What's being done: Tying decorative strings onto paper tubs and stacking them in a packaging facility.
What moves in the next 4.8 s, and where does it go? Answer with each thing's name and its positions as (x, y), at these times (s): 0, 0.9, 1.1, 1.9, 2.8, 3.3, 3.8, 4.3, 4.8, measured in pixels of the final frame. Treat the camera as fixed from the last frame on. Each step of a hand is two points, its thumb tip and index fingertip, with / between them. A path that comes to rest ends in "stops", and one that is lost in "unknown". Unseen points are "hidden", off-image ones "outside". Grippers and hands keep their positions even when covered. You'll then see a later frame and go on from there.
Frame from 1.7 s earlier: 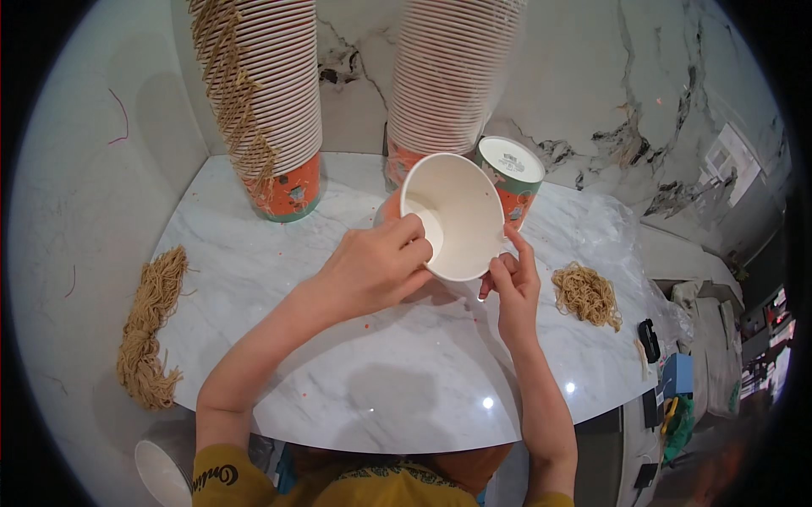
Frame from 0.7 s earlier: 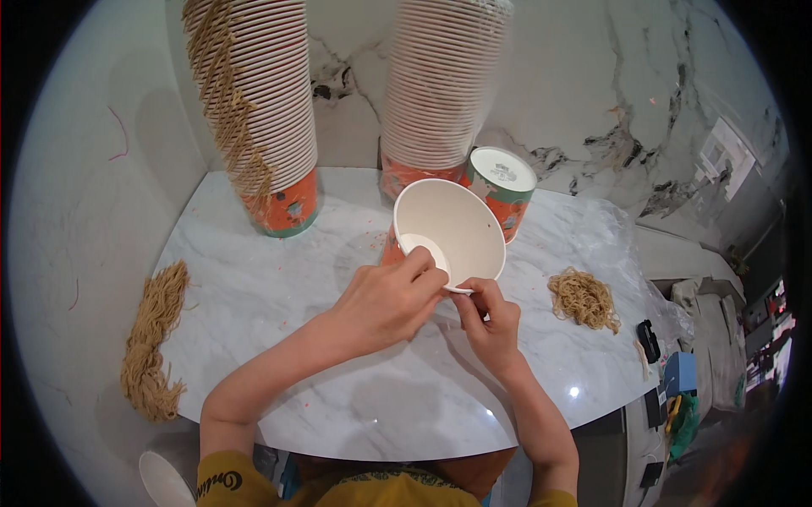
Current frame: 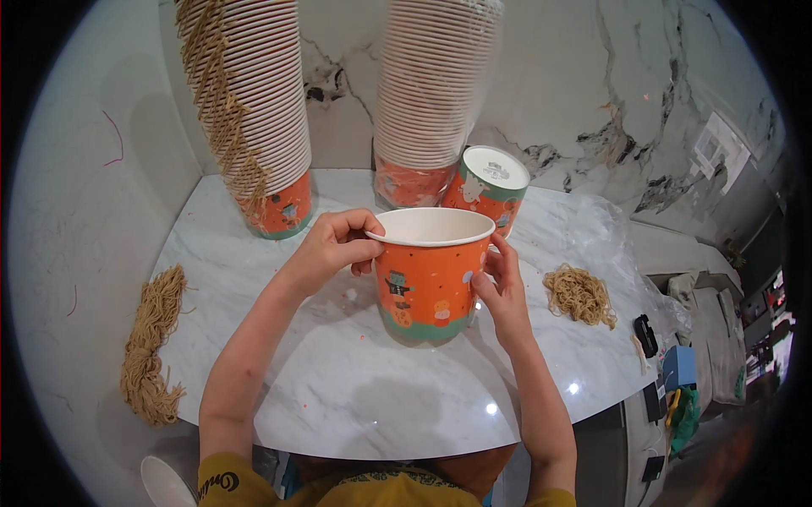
orange paper tub with white interior: (430, 273) (434, 257) (434, 256) (434, 270) (412, 257) (395, 237) (440, 270) (445, 260) (428, 283)
left hand: (377, 248)/(377, 245) (418, 275)/(427, 264) (416, 271)/(425, 260) (421, 289)/(432, 276) (419, 293)/(425, 276) (422, 306)/(428, 290) (414, 340)/(427, 337) (390, 309)/(422, 286) (373, 259)/(392, 220)
right hand: (467, 275)/(489, 234) (422, 319)/(475, 245) (420, 320)/(472, 244) (408, 330)/(438, 267) (414, 326)/(467, 249) (450, 302)/(462, 252) (488, 273)/(487, 246) (482, 288)/(490, 250) (477, 290)/(482, 261)

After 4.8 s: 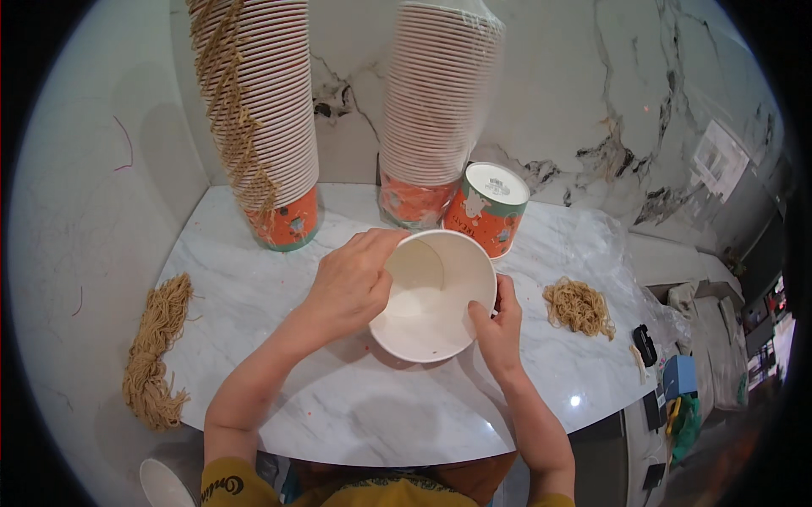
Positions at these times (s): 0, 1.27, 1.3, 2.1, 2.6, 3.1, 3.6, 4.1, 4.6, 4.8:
orange paper tub with white interior: (431, 295) (451, 257) (451, 257) (449, 258) (444, 251) (429, 263) (433, 255) stops
small white plastic needle: hidden hidden hidden (487, 320) (506, 290) (481, 293) hidden hidden hidden hidden
left hand: (379, 272)/(397, 235) (447, 346)/(464, 322) (448, 347)/(464, 322) (427, 331)/(433, 325) (390, 295)/(397, 286) (362, 273)/(378, 273) (410, 309)/(411, 273) (420, 297)/(421, 269) (429, 314)/(435, 300) (435, 316)/(432, 304)
right hand: (478, 303)/(484, 275) (489, 295)/(486, 280) (489, 296)/(486, 280) (510, 281)/(495, 270) (494, 295)/(501, 266) (465, 296)/(478, 268) (473, 297)/(482, 277) (602, 287)/(601, 284) (560, 285)/(559, 282) (560, 286)/(560, 284)

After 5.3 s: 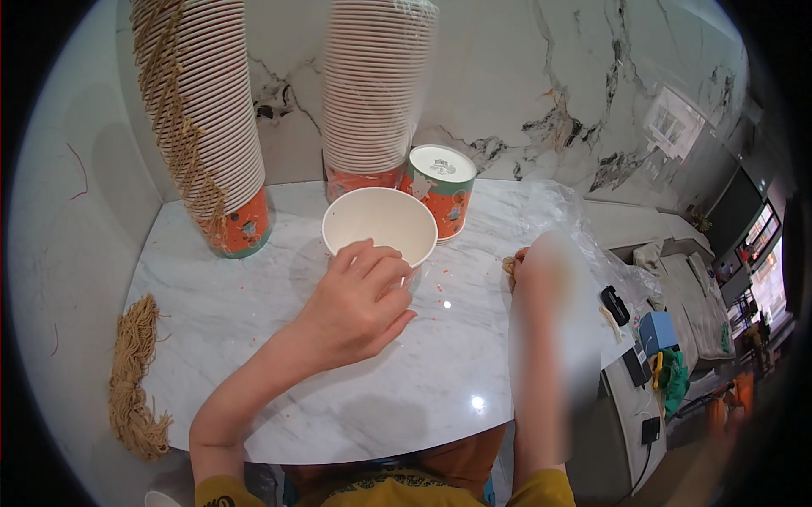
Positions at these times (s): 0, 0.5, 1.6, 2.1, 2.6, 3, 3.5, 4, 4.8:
single tan twine string: hidden (526, 257) (432, 290) (440, 298) (444, 273) (446, 288) (401, 298) stops
small white plastic needle: hidden hidden hidden (442, 287) hidden hidden hidden (403, 277) (402, 278)
left hand: (398, 312)/(400, 299) (403, 319)/(392, 309) (424, 321)/(413, 293) (411, 301)/(408, 310) (364, 271)/(362, 279) (357, 268)/(353, 274) (397, 301)/(393, 302) (388, 296)/(384, 296) (386, 296)/(388, 290)
right hand: (519, 259)/(520, 257) (519, 253)/(520, 251) (438, 287)/(438, 286) (448, 281)/(447, 279) (461, 272)/(461, 272) (457, 279)/(456, 279) (407, 303)/(396, 289) (411, 297)/(407, 284) (411, 300)/(411, 291)

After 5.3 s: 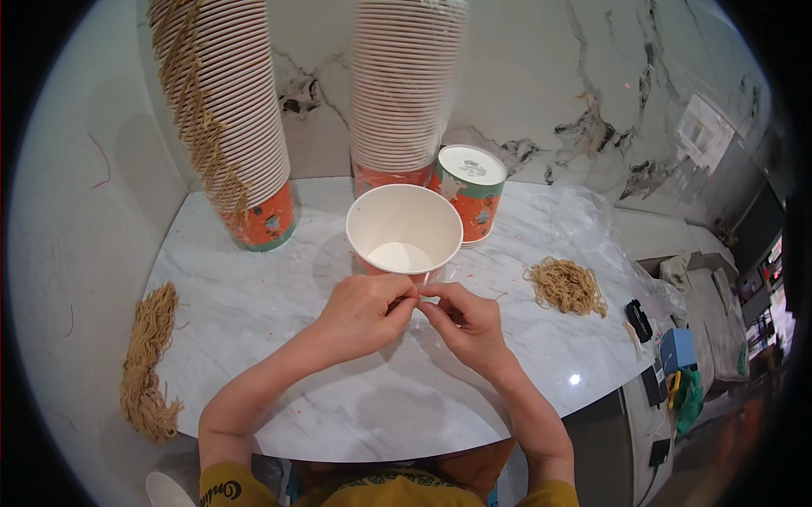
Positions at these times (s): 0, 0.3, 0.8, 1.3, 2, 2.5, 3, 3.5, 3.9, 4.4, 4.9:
orange paper tub with white interior: (403, 237) (403, 237) (408, 236) (399, 238) (398, 243) (396, 244) (397, 246) (385, 262) (378, 260) (389, 237) (389, 237)
single tan twine string: (419, 300) (419, 303) (464, 310) (463, 315) (437, 300) (436, 300) (432, 292) (428, 288) (419, 280) (400, 302) (401, 282)
small white plastic needle: (425, 280) (426, 282) (461, 275) (454, 266) (429, 280) (429, 280) (426, 281) (421, 278) (417, 275) (409, 336) hidden
left hand: (412, 302)/(408, 304) (413, 303)/(409, 305) (414, 285)/(425, 267) (361, 268)/(368, 254) (409, 290)/(423, 269) (417, 291)/(424, 274) (420, 283)/(419, 269) (418, 283)/(416, 284) (405, 274)/(404, 272) (370, 303)/(373, 292) (379, 301)/(380, 294)
right hand: (424, 309)/(425, 296) (424, 306)/(424, 295) (468, 275)/(473, 274) (462, 272)/(466, 276) (439, 280)/(439, 283) (437, 281)/(437, 285) (433, 281)/(433, 285) (431, 285)/(433, 287) (432, 281)/(426, 285) (398, 323)/(390, 322) (399, 302)/(390, 285)

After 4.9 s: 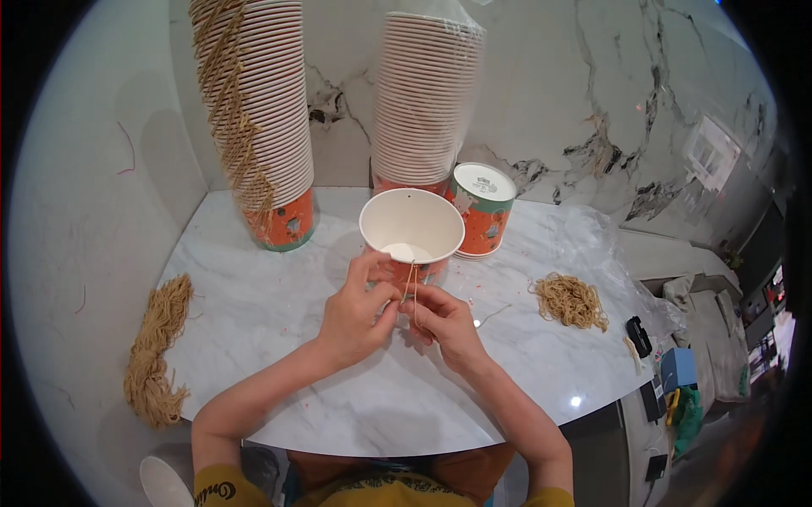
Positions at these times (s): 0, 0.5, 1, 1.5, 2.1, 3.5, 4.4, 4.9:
single tan twine string: (412, 286) (408, 284) (413, 281) (406, 282) (410, 283) (410, 288) (414, 290) (399, 273)
left hand: (391, 302)/(393, 296) (388, 300)/(385, 294) (411, 294)/(403, 291) (400, 281)/(398, 280) (405, 286)/(400, 284) (409, 287)/(405, 286) (408, 291)/(407, 293) (399, 282)/(398, 283)
right hand: (409, 305)/(401, 289) (403, 295)/(397, 295) (406, 300)/(399, 301) (424, 295)/(423, 294) (463, 271)/(464, 267) (428, 306)/(428, 296) (422, 305)/(423, 302) (402, 282)/(405, 277)

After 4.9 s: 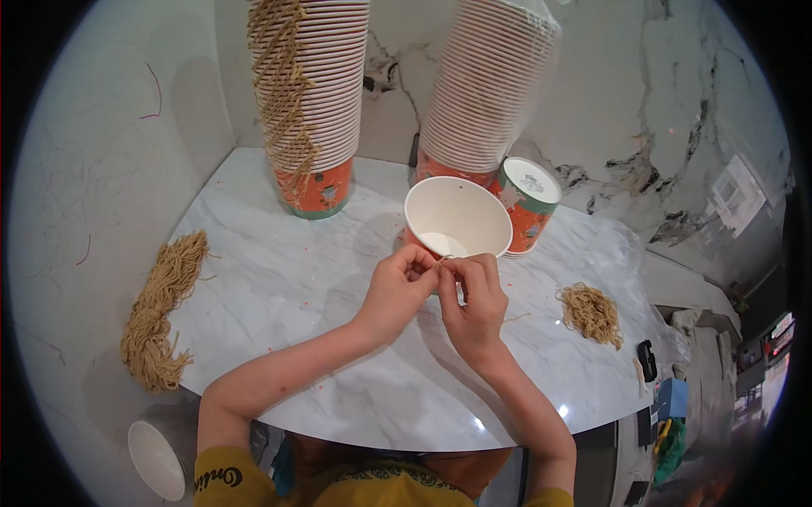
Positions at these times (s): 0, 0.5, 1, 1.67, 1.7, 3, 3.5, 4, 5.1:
single tan twine string: (441, 261) (443, 261) (445, 266) (450, 277) (449, 277) (452, 287) (451, 283) (448, 281) (445, 286)
left hand: (440, 270)/(437, 271) (437, 280)/(442, 273) (435, 275)/(434, 269) (447, 279)/(446, 267) (446, 280)/(446, 267) (441, 280)/(442, 283) (452, 289)/(446, 290) (444, 278)/(441, 285) (444, 278)/(440, 284)
right hand: (443, 271)/(448, 266) (452, 273)/(451, 261) (453, 280)/(451, 268) (457, 291)/(456, 283) (457, 291)/(456, 283) (455, 296)/(451, 295) (444, 302)/(446, 298) (459, 290)/(455, 286) (441, 305)/(442, 298)

